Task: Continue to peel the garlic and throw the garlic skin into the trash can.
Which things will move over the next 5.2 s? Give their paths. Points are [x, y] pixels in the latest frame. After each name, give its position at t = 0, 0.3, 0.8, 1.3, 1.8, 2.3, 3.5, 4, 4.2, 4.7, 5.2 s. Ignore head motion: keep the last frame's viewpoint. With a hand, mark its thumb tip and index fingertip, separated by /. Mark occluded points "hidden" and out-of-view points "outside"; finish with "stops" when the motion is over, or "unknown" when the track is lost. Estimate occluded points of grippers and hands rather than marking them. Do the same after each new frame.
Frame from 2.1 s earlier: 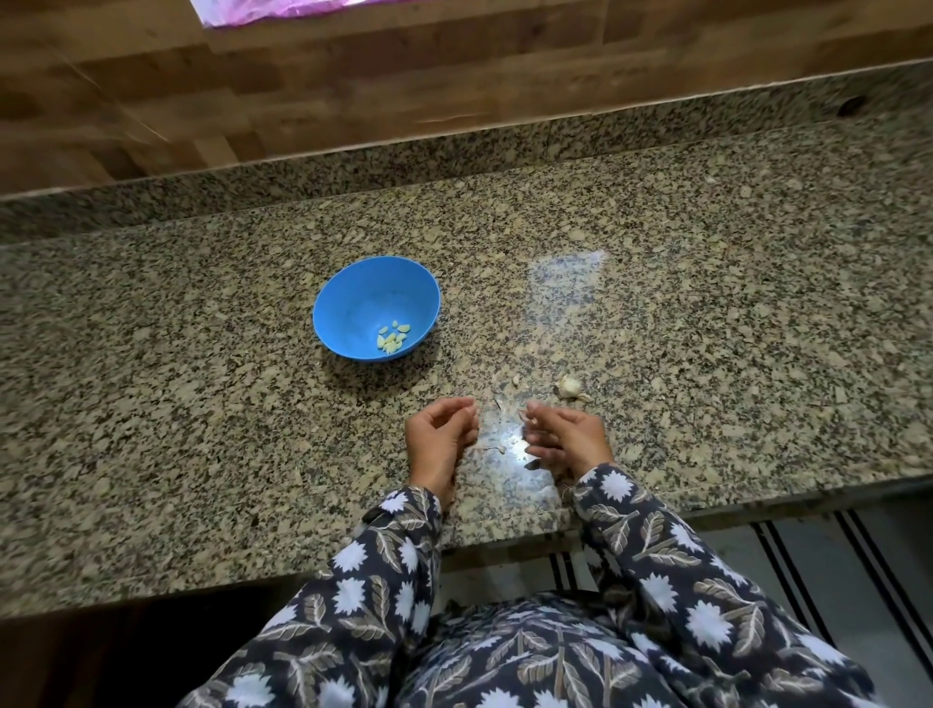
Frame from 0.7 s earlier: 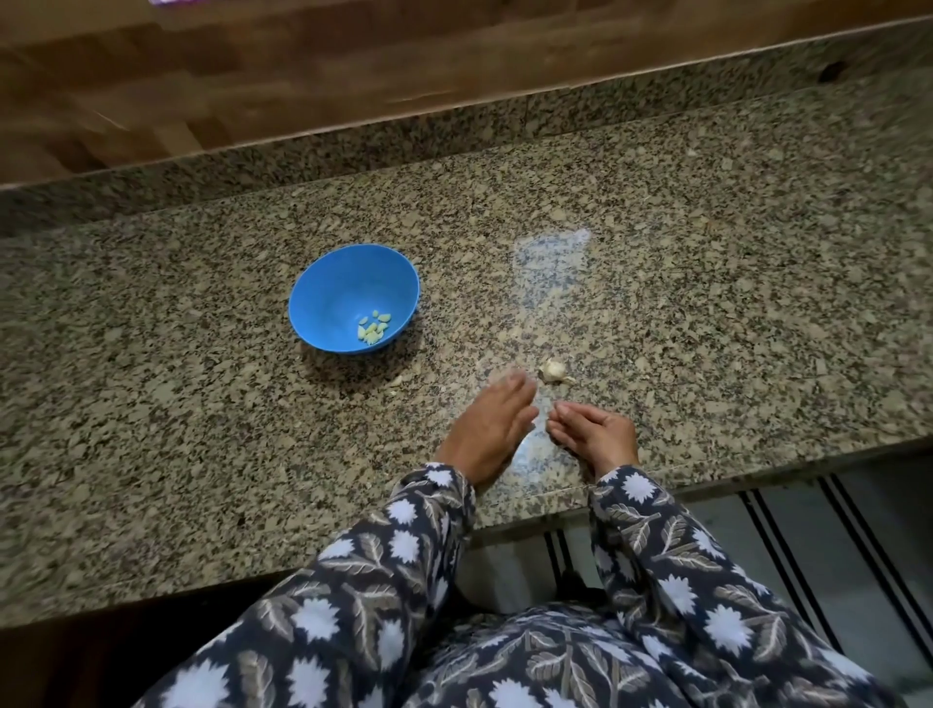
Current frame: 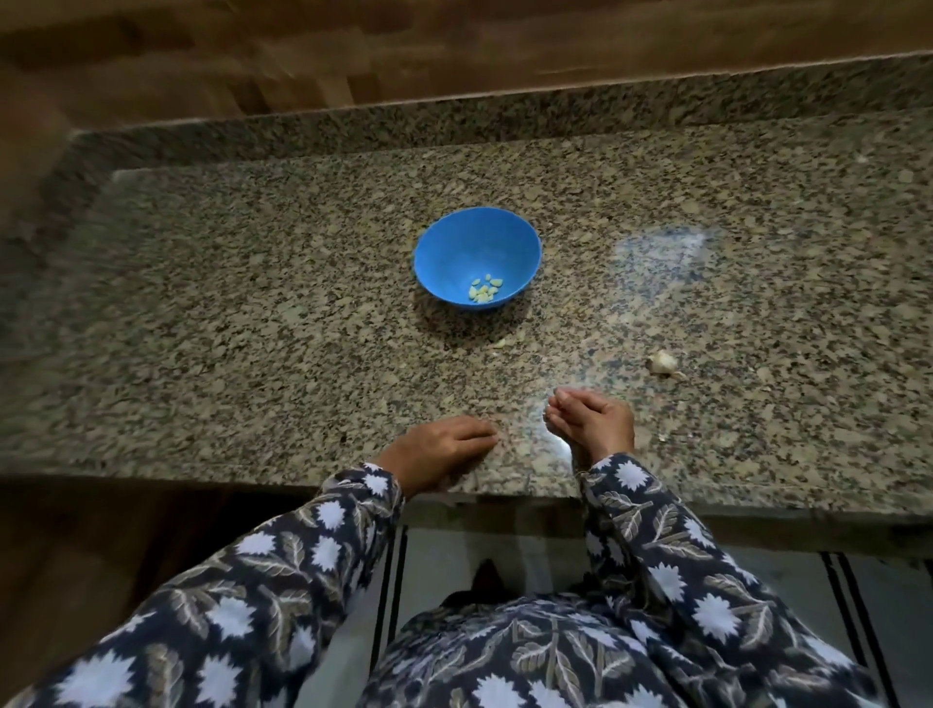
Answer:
garlic bulb: [663, 362] [663, 362] [663, 362] [663, 362] [663, 362] [663, 362] [663, 362] [663, 362] [661, 361] [638, 348] [591, 345]
garlic skin scraps: [554, 399] [522, 403] [288, 523] [138, 643] [153, 625] hidden hidden hidden hidden hidden hidden
garlic clove: hidden hidden hidden hidden hidden hidden hidden hidden [512, 348] [483, 264] hidden
left hand: [476, 454]/[497, 440] [423, 425]/[432, 411] [221, 567]/[214, 547] outside outside/[71, 686] [210, 631]/[211, 625] [240, 476]/[239, 469] [498, 358]/[502, 340] [512, 350]/[517, 339] [486, 265]/[483, 256] [591, 349]/[581, 334]
right hand: [555, 397]/[552, 397] [517, 403]/[514, 402] [289, 518]/[276, 529] [125, 649]/[134, 642] [144, 624]/[157, 623] [233, 583]/[234, 587] [292, 456]/[277, 466] [642, 373]/[667, 339] [652, 369]/[664, 344] [633, 344]/[638, 337] [596, 348]/[585, 344]

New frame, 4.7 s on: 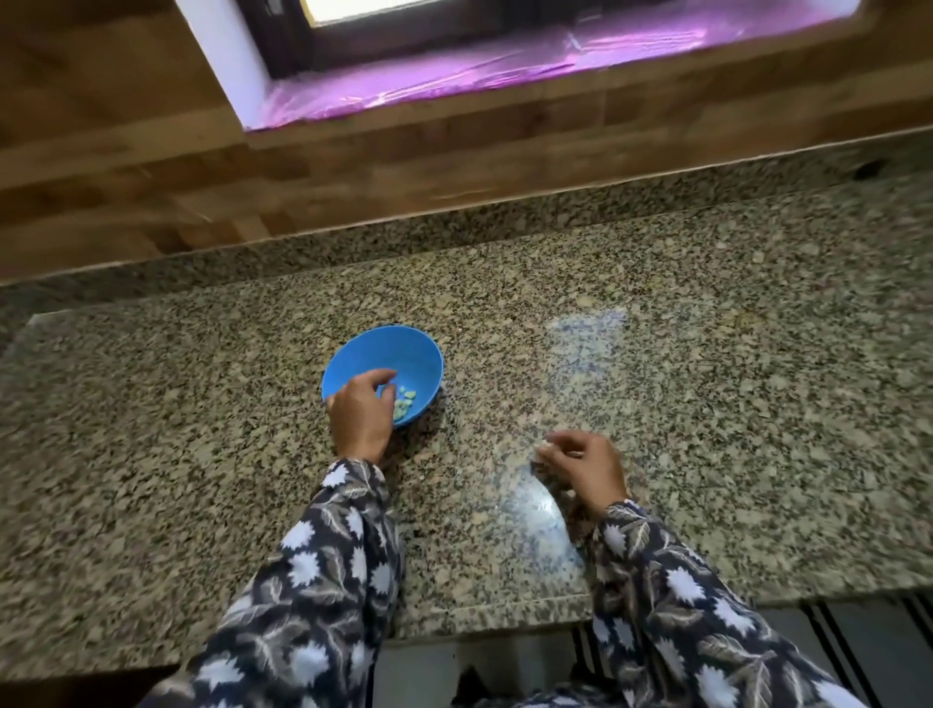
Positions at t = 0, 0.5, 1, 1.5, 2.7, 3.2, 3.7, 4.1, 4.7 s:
garlic bulb: [545, 450] [498, 454] [493, 447] [488, 449] [495, 465] [546, 454] [563, 458] stops
left hand: [391, 384]/[390, 374] [498, 459]/[489, 442] [485, 442]/[495, 439] [482, 442]/[490, 432] [488, 453]/[490, 441] [474, 471]/[474, 463] [483, 469]/[481, 467] [483, 470]/[484, 468] [473, 464]/[479, 479]
right hand: [539, 447]/[546, 436] [503, 456]/[495, 451] [485, 452]/[493, 443] [490, 451]/[482, 440] [500, 460]/[501, 447] [542, 454]/[543, 433] [492, 480]/[488, 454] [483, 476]/[478, 468] [478, 468]/[482, 473]

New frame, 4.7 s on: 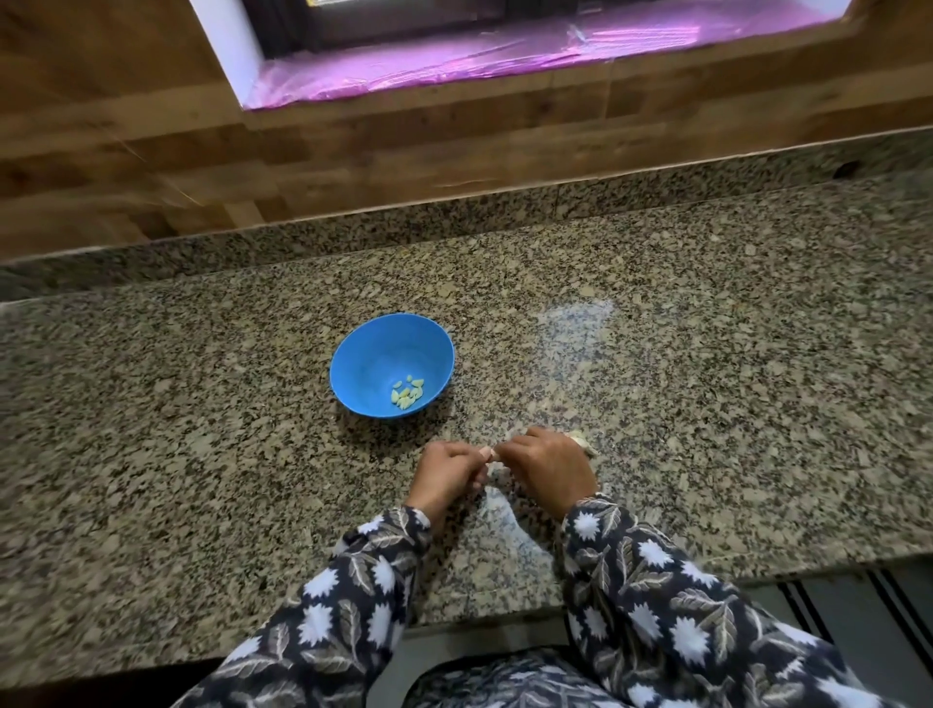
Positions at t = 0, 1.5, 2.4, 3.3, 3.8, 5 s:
garlic clove: [488, 454] [503, 468] [511, 461] hidden hidden hidden
garlic skin scraps: hidden hidden hidden [600, 466] [654, 488] [420, 519]
left hand: [488, 450]/[495, 464] [493, 462]/[501, 469] [508, 469]/[508, 452] [540, 477]/[516, 430] [633, 535]/[645, 494] [341, 551]/[345, 546]
right hand: [493, 454]/[496, 459] [505, 470]/[502, 461] [510, 466]/[502, 464] [610, 464]/[601, 460] [684, 482]/[660, 480] [426, 500]/[408, 522]

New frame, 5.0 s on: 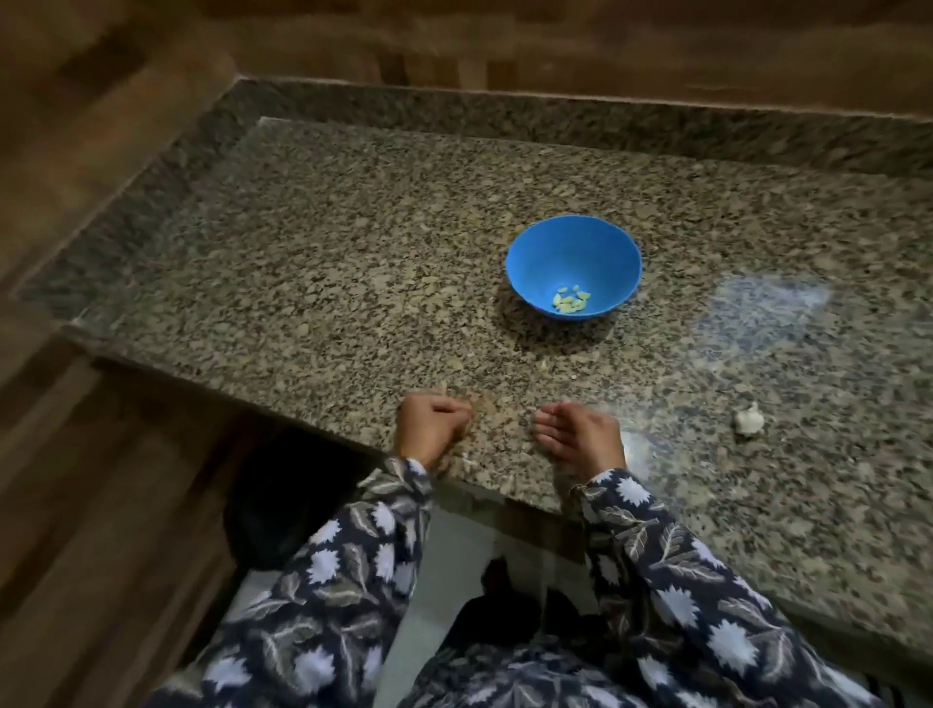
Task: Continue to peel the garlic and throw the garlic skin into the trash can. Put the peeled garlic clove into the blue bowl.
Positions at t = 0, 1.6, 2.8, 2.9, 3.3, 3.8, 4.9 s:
garlic bulb: [748, 420] [748, 420] [748, 420] [748, 420] [748, 420] [752, 417] [706, 386]
garlic skin scraps: [545, 416] [276, 519] hidden hidden hidden hidden hidden
left hand: [467, 412]/[471, 409] [255, 545]/[239, 526] [173, 481]/[178, 463] [207, 447]/[212, 430] [524, 401]/[523, 386] [576, 291]/[573, 282] [704, 396]/[708, 376]
right hand: [557, 403]/[534, 414] [282, 507]/[281, 516] [216, 465]/[198, 473] [269, 438]/[255, 438] [616, 405]/[611, 392] [749, 413]/[767, 394] [708, 386]/[705, 372]

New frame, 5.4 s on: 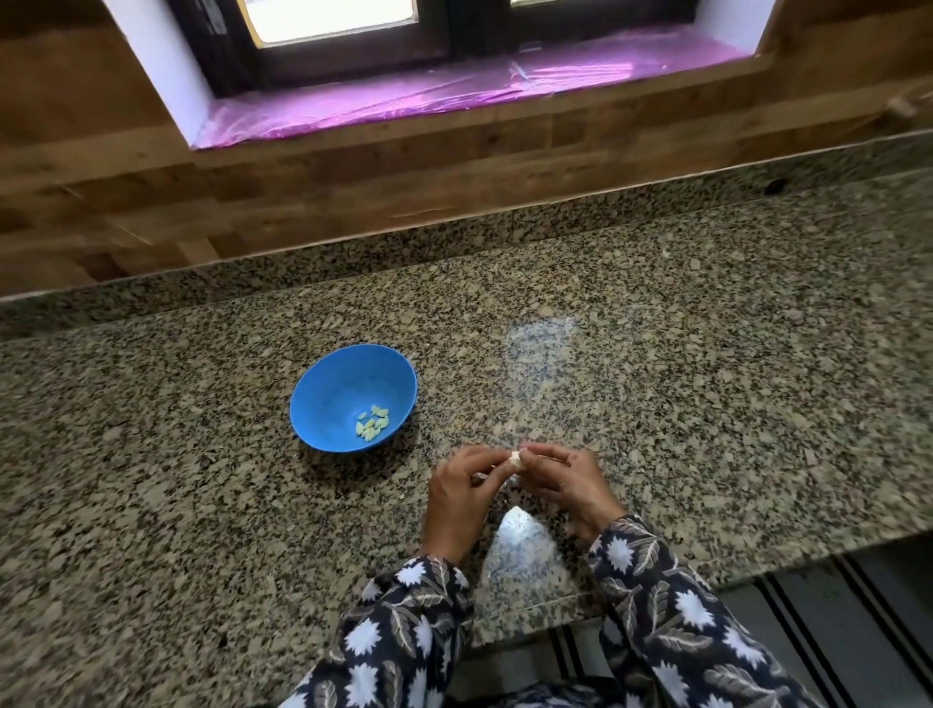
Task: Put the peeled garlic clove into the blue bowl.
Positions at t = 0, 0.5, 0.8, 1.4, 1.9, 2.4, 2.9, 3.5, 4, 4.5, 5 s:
garlic bulb: [516, 460] [513, 475] [518, 478] [557, 448] [571, 461] stops
garlic clove: hidden hidden hidden [468, 482] [472, 493] [481, 487] [487, 496] [490, 497] [486, 487] [494, 479] [496, 481]
left hand: [512, 464]/[509, 446] [513, 469]/[513, 455] [510, 463]/[511, 461] [465, 488]/[465, 485] [474, 487]/[468, 485] [479, 491]/[481, 479] [484, 497]/[482, 507] [484, 494]/[484, 495] [481, 492]/[492, 498] [494, 487]/[492, 477] [491, 487]/[496, 475]
right hand: [520, 456]/[517, 448] [515, 464]/[508, 458] [514, 466]/[507, 462] [537, 453]/[552, 433] [481, 514]/[479, 464] [477, 493]/[473, 497] [489, 493]/[478, 490] [485, 492]/[493, 515] [489, 486]/[482, 486] [494, 481]/[493, 481] [501, 478]/[492, 482]

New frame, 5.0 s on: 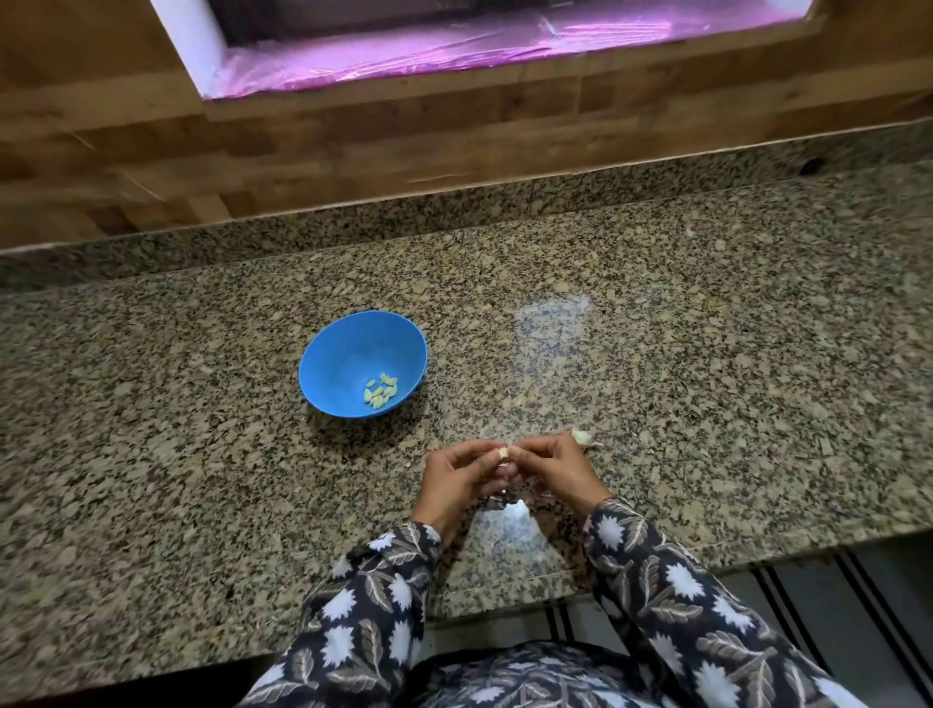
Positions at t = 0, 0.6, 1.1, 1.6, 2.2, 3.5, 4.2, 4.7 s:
garlic clove: [503, 454] [508, 450] [474, 454] [494, 466] [497, 463] [389, 453] [388, 468] [388, 468]
garlic skin scraps: hidden hidden [511, 469] hidden hidden [533, 476] [643, 481] [547, 474]
left hand: [498, 460]/[504, 448] [505, 456]/[502, 447] [467, 449]/[475, 446] [491, 462]/[492, 452] [490, 464]/[492, 449] [389, 468]/[385, 453] [588, 502]/[574, 447] [472, 545]/[489, 532]
right hand: [508, 451]/[500, 455] [499, 457]/[494, 454] [510, 459]/[506, 457] [495, 472]/[497, 470] [503, 468]/[497, 471] [536, 465]/[529, 471] [649, 477]/[642, 478] [545, 473]/[543, 474]

